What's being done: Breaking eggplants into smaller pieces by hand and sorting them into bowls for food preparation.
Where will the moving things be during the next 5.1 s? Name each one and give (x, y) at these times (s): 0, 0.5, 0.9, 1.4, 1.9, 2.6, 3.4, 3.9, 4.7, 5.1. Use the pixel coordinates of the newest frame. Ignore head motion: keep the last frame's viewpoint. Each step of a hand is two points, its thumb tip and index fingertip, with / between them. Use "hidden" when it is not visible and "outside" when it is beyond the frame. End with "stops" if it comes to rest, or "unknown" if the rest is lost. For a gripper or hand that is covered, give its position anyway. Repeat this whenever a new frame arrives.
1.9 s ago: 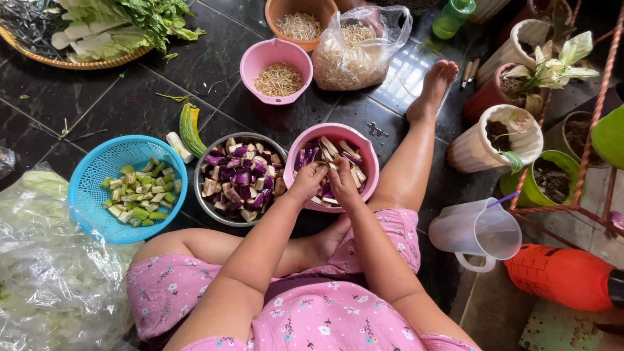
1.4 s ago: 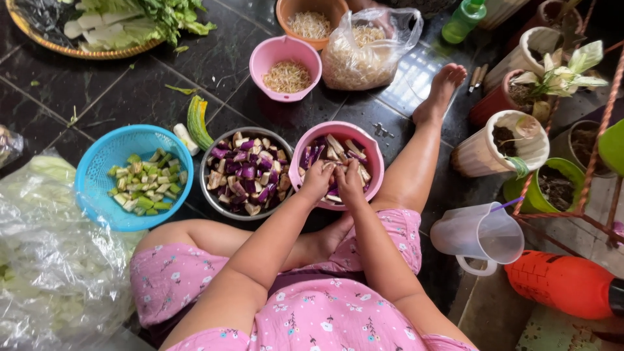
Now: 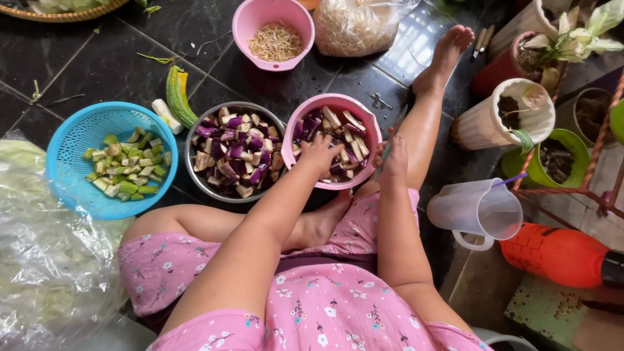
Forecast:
small kitchen knife: (393, 135) (394, 128) (390, 130) (386, 129) (385, 127) (373, 118) (340, 133) (338, 131) (334, 128) (332, 129)
left hand: (326, 176)/(343, 147) (327, 134)/(332, 119) (344, 154)/(326, 139) (344, 151)/(343, 149) (342, 177)/(339, 164) (324, 132)/(323, 120) (329, 130)/(323, 127) stops
right hand: (397, 134)/(391, 132) (396, 130)/(388, 125) (393, 129)/(384, 125) (389, 129)/(381, 125) (385, 129)/(378, 125) (370, 131)/(364, 127) (340, 139)/(346, 113) (339, 137)/(341, 117) (338, 136)/(339, 127) (334, 136)/(336, 127)

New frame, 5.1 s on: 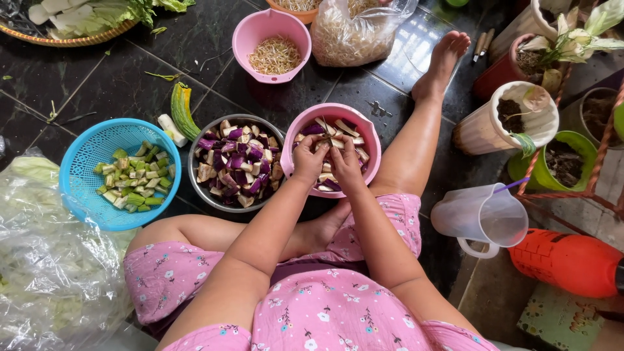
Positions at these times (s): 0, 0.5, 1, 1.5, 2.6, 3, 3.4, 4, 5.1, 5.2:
small kitchen knife: (331, 139) (331, 135) (333, 146) (244, 157) (331, 144) stops
handful of eggplant strips: (328, 142) (325, 141) (320, 143) (228, 164) hidden hidden hidden hidden hidden hidden
left hand: (329, 144)/(325, 137) (329, 143)/(325, 138) (322, 147)/(318, 143) (238, 164)/(227, 159) (318, 146)/(323, 143) (325, 146)/(325, 142) (321, 139)/(325, 144) (321, 148)/(324, 145) (327, 144)/(332, 145) (325, 145)/(327, 140)
right hand: (333, 146)/(335, 137) (336, 145)/(336, 138) (333, 147)/(337, 144) (241, 166)/(246, 147) (339, 155)/(334, 141) (335, 157)/(331, 136) (336, 154)/(335, 133) (333, 154)/(333, 131) (334, 150)/(333, 137) (334, 149)/(334, 136)

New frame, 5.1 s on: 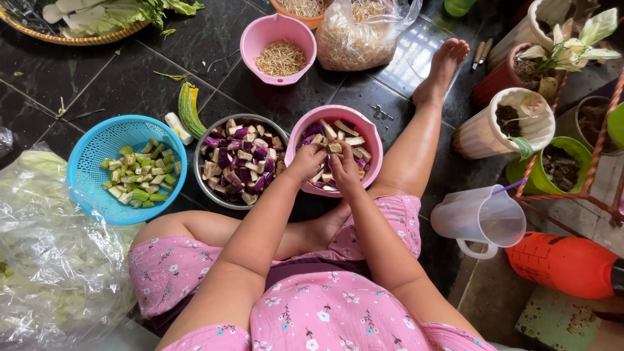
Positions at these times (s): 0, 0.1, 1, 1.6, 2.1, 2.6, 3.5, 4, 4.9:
small kitchen knife: (329, 150) (329, 150) (329, 147) (328, 149) hidden hidden (387, 136) (383, 134) (342, 142)
handful of eggplant strips: (323, 144) (323, 143) (324, 143) (322, 145) (260, 153) (228, 159) hidden hidden hidden
left hand: (329, 148)/(333, 149) (326, 150)/(328, 145) (326, 149)/(323, 148) (326, 147)/(325, 146) (262, 151)/(260, 145) (239, 166)/(231, 152) (327, 149)/(328, 138) (342, 174)/(342, 165) (328, 140)/(329, 133)
right hand: (334, 155)/(335, 142) (335, 154)/(335, 141) (335, 153)/(334, 139) (331, 154)/(330, 146) (290, 170)/(294, 161) (286, 155)/(285, 136) (388, 140)/(382, 136) (383, 139)/(378, 135) (346, 152)/(346, 130)

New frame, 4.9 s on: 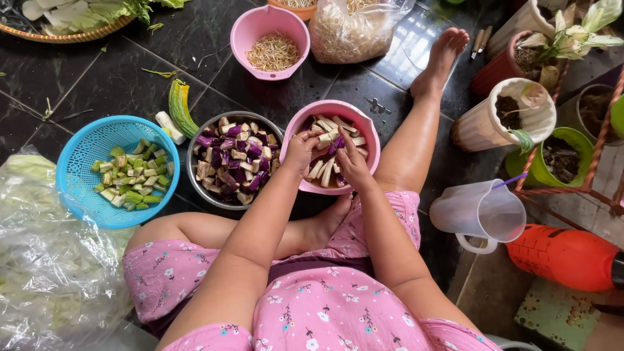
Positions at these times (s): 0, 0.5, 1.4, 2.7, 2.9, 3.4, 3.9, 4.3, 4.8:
small kitchen knife: (335, 139) (333, 143) (330, 142) (326, 143) (325, 143) (325, 144) (327, 146) (328, 147) (286, 142)
handful of eggplant strips: (325, 138) (324, 139) (320, 141) (320, 142) (319, 143) (320, 145) (321, 147) (321, 146) (225, 136)
left hand: (321, 138)/(323, 130) (325, 140)/(326, 130) (323, 141)/(326, 133) (321, 143)/(322, 135) (321, 145)/(321, 137) (321, 144)/(321, 137) (322, 147)/(321, 140) (323, 145)/(322, 141) (232, 136)/(230, 132)
right hand: (340, 150)/(340, 128) (339, 150)/(336, 129) (336, 150)/(335, 127) (328, 143)/(328, 134) (327, 143)/(328, 136) (329, 147)/(329, 141) (331, 148)/(331, 142) (331, 147)/(331, 141) (286, 142)/(285, 138)

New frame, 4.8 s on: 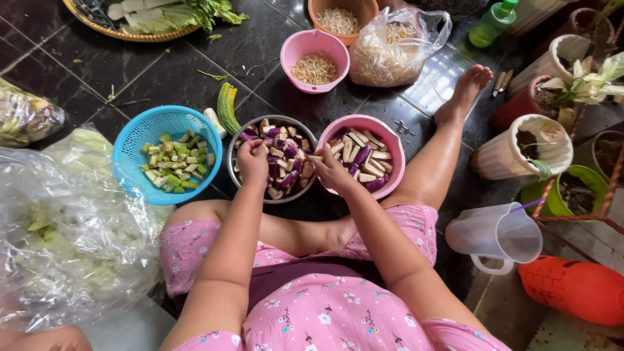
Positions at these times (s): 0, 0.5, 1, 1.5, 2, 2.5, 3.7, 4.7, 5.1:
small kitchen knife: (313, 158) (364, 150) (414, 141) (423, 161) (424, 157) (426, 153) (409, 145) (380, 151) (377, 147)
handful of eggplant strips: hidden hidden hidden hidden hidden hidden (373, 154) (362, 146) (363, 145)
left hand: (264, 146)/(262, 142) (282, 128)/(279, 126) (356, 138)/(356, 134) (374, 168)/(374, 153) (368, 159)/(374, 154) (385, 172)/(388, 163) (391, 165)/(382, 152) (370, 146)/(367, 143) (373, 148)/(370, 144)
right hand: (314, 158)/(313, 154) (295, 123)/(299, 119) (417, 134)/(404, 133) (430, 152)/(420, 148) (429, 152)/(419, 149) (428, 152)/(419, 149) (393, 150)/(399, 145) (384, 156)/(389, 134) (383, 156)/(386, 137)

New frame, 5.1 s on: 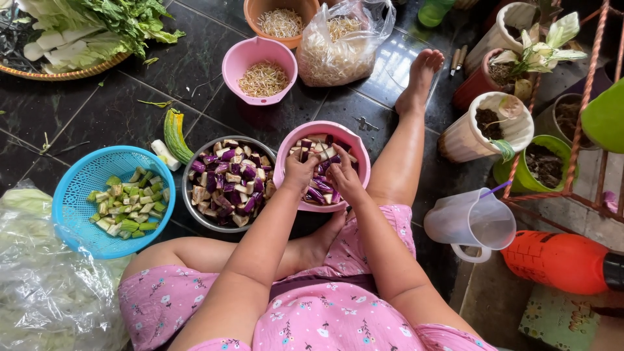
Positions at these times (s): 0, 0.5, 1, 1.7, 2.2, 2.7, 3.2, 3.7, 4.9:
small kitchen knife: (325, 156) (325, 158) (326, 158) (323, 157) (324, 160) (324, 160) (320, 160) (273, 169) (263, 154)
handful of eggplant strips: (311, 156) (312, 158) (312, 157) (312, 157) (313, 160) (312, 159) (306, 163) (219, 181) hidden
left hand: (321, 157)/(317, 153) (324, 157)/(320, 154) (323, 155)/(318, 154) (323, 159)/(317, 157) (323, 160)/(319, 158) (323, 163)/(319, 161) (318, 166)/(315, 165) (233, 178)/(227, 178) (245, 181)/(239, 175)
right hand: (332, 164)/(332, 143) (330, 164)/(332, 146) (332, 164)/(338, 140) (330, 165)/(335, 140) (332, 165)/(330, 148) (330, 165)/(327, 154) (327, 159)/(328, 154) (273, 172)/(275, 172) (255, 171)/(257, 169)

